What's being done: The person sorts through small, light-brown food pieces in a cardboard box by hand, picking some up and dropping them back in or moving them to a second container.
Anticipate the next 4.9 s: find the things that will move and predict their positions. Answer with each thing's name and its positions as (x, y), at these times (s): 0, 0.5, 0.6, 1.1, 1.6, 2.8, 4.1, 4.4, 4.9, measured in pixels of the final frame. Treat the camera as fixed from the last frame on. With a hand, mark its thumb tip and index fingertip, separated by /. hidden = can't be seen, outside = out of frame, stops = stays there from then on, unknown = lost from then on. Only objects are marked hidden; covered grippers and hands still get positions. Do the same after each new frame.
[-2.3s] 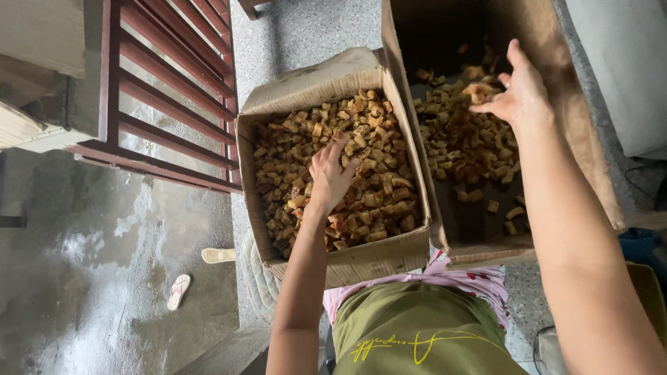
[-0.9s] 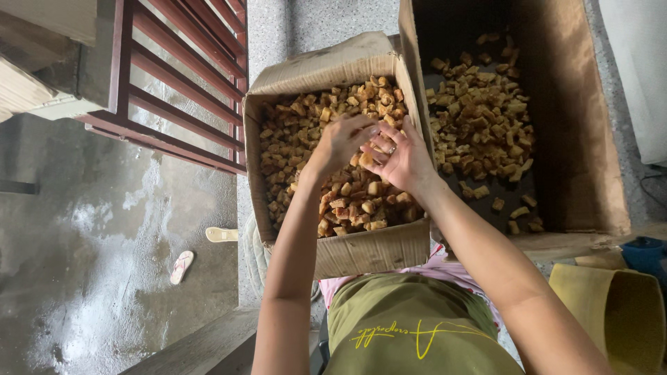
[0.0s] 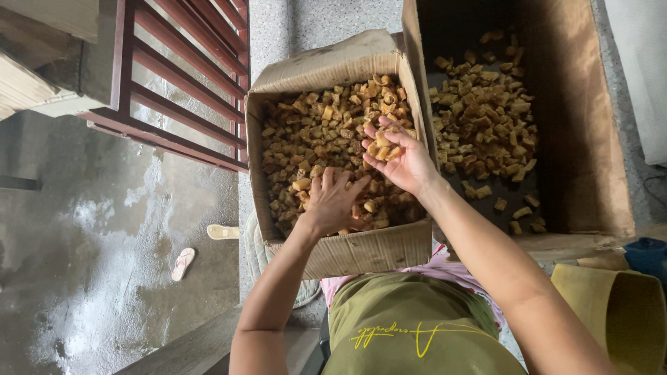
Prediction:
left hand: (369, 230)/(373, 172) (352, 143)/(348, 127) (353, 121)/(350, 114) (382, 132)/(384, 119) (378, 133)/(373, 117) (388, 125)/(393, 108) (362, 186)/(365, 157) (347, 139)/(354, 134) (381, 125)/(395, 105)
right hand: (388, 134)/(382, 118) (401, 121)/(383, 124) (404, 121)/(383, 123) (404, 120)/(388, 120) (394, 125)/(387, 123) (410, 119)/(381, 121) (417, 112)/(381, 122) (418, 117)/(386, 117) (417, 119)/(383, 118)

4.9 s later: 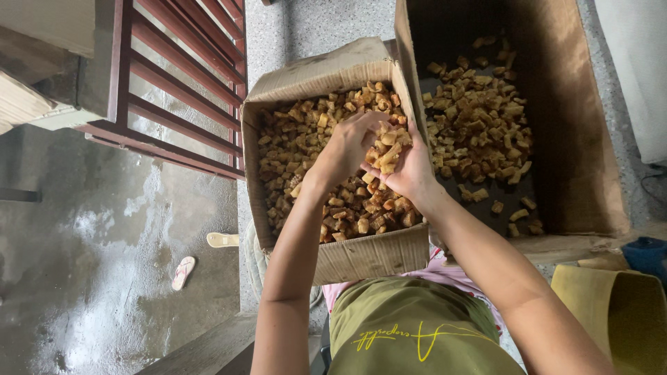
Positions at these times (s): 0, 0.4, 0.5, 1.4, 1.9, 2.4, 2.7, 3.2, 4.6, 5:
handful of light-brown food pieces: (388, 148) (387, 147) (388, 147) (503, 111) hidden hidden hidden hidden hidden hidden
left hand: (377, 132)/(391, 112) (364, 129)/(377, 114) (366, 135)/(382, 118) (388, 181)/(373, 146) (392, 187)/(385, 150) (370, 191)/(376, 174) (360, 174)/(365, 169) (380, 154)/(399, 123) (349, 152)/(354, 158) (387, 137)/(392, 119)
right hand: (413, 125)/(380, 124) (415, 124)/(378, 125) (416, 125)/(380, 123) (523, 79)/(495, 84) (453, 103)/(445, 105) (405, 121)/(386, 130) (414, 121)/(387, 128) (414, 125)/(376, 130) (416, 120)/(388, 126) (410, 121)/(380, 132)

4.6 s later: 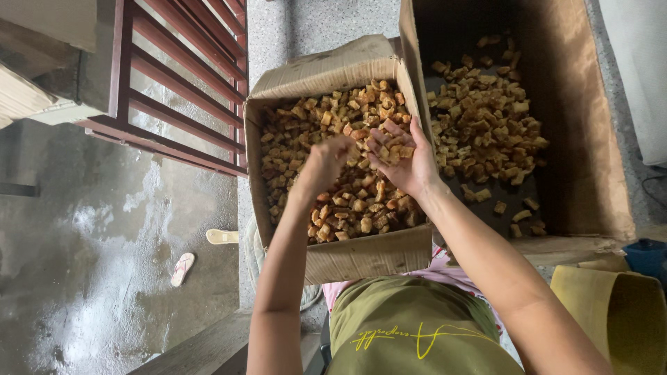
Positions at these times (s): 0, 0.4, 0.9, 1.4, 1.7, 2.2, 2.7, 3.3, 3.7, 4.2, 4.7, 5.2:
left hand: (349, 151)/(354, 157) (387, 136)/(392, 118) (362, 148)/(366, 122) (361, 158)/(356, 130) (361, 156)/(362, 149) (350, 139)/(346, 143) (369, 113)/(378, 101) (341, 127)/(344, 105) (348, 150)/(352, 130) (357, 155)/(348, 141) stops

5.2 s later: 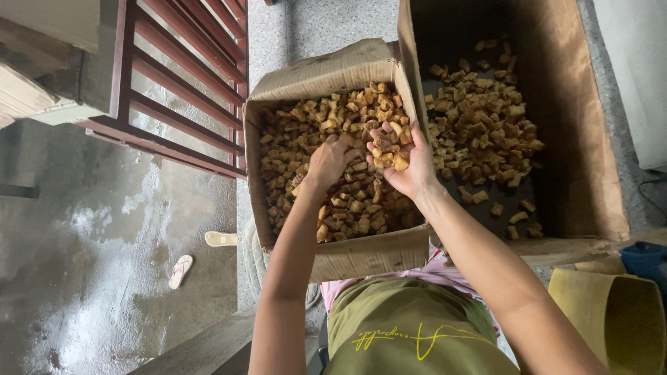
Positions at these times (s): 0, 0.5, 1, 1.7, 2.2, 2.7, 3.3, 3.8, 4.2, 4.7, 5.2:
handful of light-brown food pieces: (392, 147) (390, 147) (390, 148) (390, 149) (387, 143) (386, 147) (515, 155) hidden hidden hidden hidden
left hand: (358, 152)/(351, 140) (327, 151)/(336, 149) (367, 135)/(370, 160) (375, 136)/(377, 122) (334, 146)/(331, 143) (338, 141)/(351, 114) (343, 163)/(336, 147) (332, 163)/(324, 146) (343, 176)/(317, 163) (330, 148)/(330, 146) (364, 142)/(365, 131)
right hand: (417, 124)/(386, 126) (414, 121)/(387, 125) (416, 122)/(381, 124) (413, 127)/(376, 126) (415, 121)/(381, 122) (410, 122)/(379, 127) (517, 128)/(507, 127) (484, 104)/(473, 124) (384, 128)/(376, 138) (393, 125)/(385, 135) (394, 125)/(369, 134)

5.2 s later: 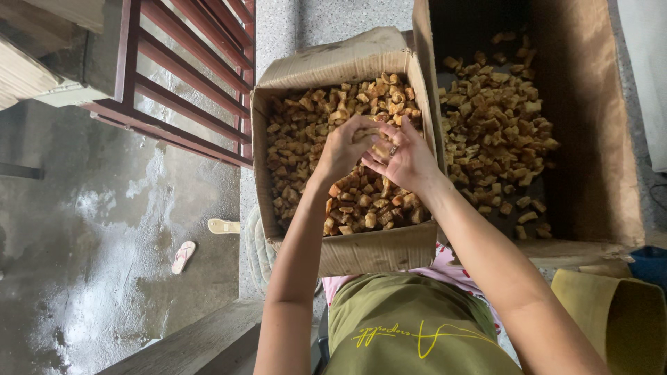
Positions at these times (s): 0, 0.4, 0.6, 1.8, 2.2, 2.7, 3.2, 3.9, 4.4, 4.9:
handful of light-brown food pieces: (379, 149) (386, 152) (382, 157) (386, 150) (398, 148) (398, 146) (393, 145) (391, 145) (395, 145) (397, 149)
left hand: (373, 135)/(374, 124) (353, 121)/(352, 115) (380, 133)/(384, 118) (374, 130)/(390, 122) (333, 155)/(331, 137) (382, 204)/(368, 160) (346, 121)/(359, 131) (365, 127)/(369, 125) (329, 127)/(336, 116) (346, 135)/(346, 123)
right hand: (404, 119)/(378, 126) (407, 116)/(374, 125) (410, 113)/(374, 129) (415, 114)/(380, 122) (410, 119)/(389, 126) (407, 120)/(390, 126) (421, 113)/(386, 120) (409, 118)/(380, 127) (411, 119)/(392, 121) (410, 119)/(393, 124)

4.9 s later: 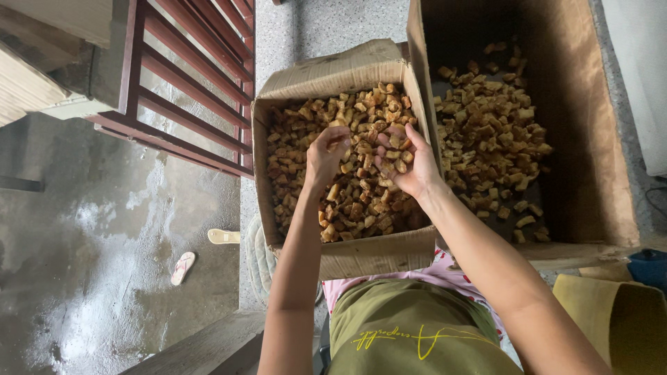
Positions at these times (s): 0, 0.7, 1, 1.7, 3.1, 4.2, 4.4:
left hand: (347, 141)/(346, 129) (348, 133)/(351, 134) (367, 132)/(368, 125) (363, 138)/(369, 128) (367, 171)/(351, 164) (330, 134)/(339, 131) (336, 132)/(343, 128)

